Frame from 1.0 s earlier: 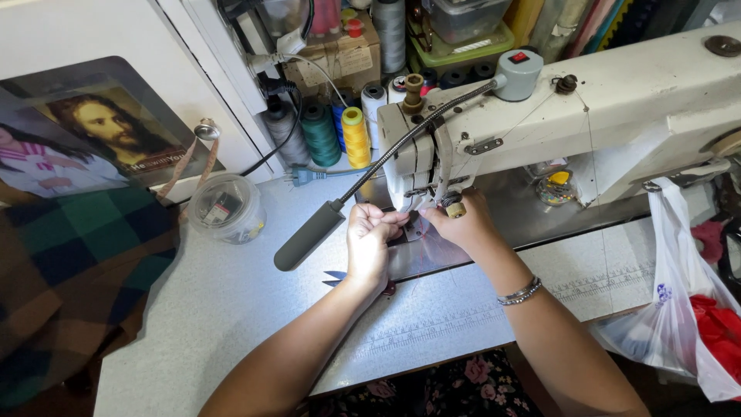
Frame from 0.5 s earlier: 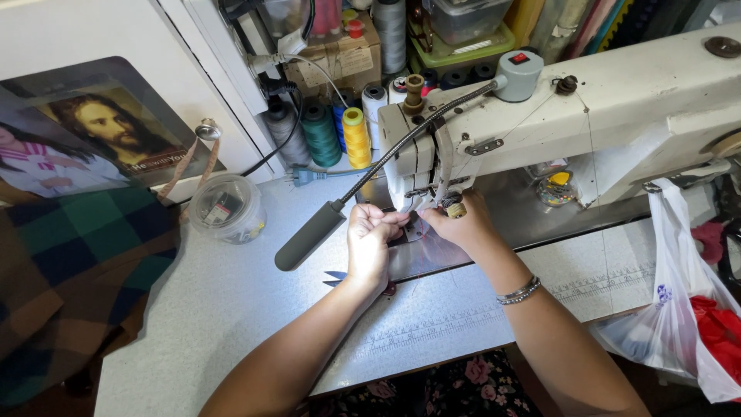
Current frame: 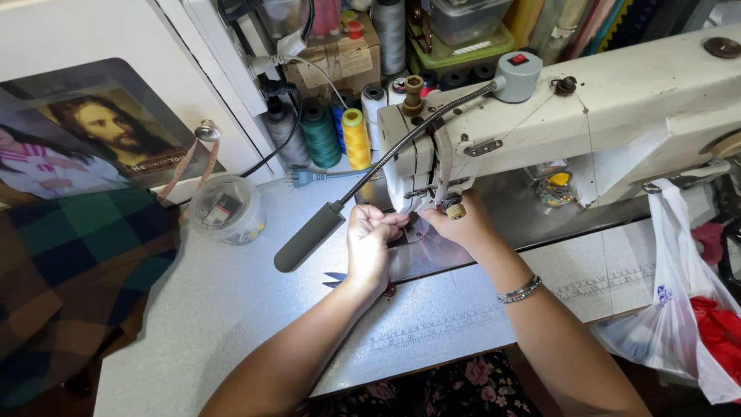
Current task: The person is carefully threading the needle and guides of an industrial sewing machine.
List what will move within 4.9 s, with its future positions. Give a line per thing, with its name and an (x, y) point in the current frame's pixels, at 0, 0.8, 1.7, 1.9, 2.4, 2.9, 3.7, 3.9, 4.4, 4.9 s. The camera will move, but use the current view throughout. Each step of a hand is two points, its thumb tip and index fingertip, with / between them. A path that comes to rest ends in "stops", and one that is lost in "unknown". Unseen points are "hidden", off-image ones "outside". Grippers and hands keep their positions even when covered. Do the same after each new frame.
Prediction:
thin sewing thread: (413, 221) (413, 220) (414, 221) (413, 220) (407, 218) (410, 219) (409, 218) (393, 213) hidden hidden
left hand: (393, 228)/(381, 212) (393, 228)/(381, 212) (393, 228)/(381, 212) (393, 227)/(381, 213) (383, 227)/(379, 210) (388, 228)/(383, 209) (389, 225)/(380, 207) (376, 221)/(370, 208) (334, 252)/(321, 230) (327, 261)/(294, 222)
right hand: (424, 209)/(434, 204) (426, 211)/(435, 203) (422, 208)/(437, 210) (419, 210)/(434, 211) (424, 213)/(441, 217) (424, 209)/(443, 220) (431, 207)/(447, 212) (487, 228)/(472, 218) (559, 238)/(553, 217) (493, 264)/(491, 245)

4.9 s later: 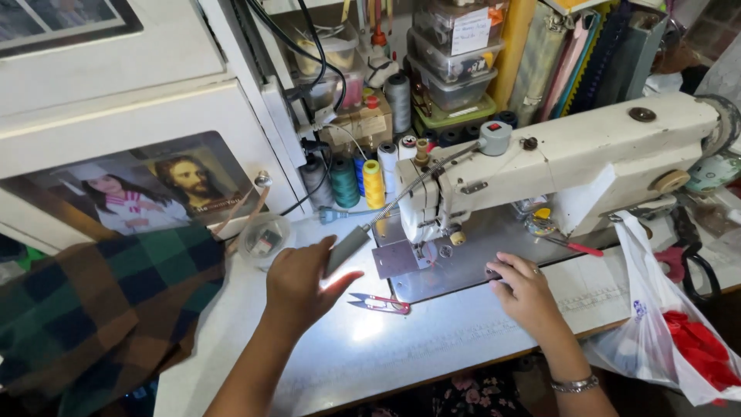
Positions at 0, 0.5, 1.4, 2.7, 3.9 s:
grey gooseneck lamp: (344, 250) (331, 239) stops
thin sewing thread: hidden hidden (462, 284) (474, 311) hidden
left hand: (361, 270)/(336, 241) (326, 257)/(310, 224) (454, 284)/(454, 283) (450, 330)/(455, 330) (363, 230)/(357, 225)
right hand: (491, 283)/(488, 266) (488, 271)/(486, 254) (457, 293)/(477, 300) (484, 300)/(489, 312) (520, 286)/(515, 278)

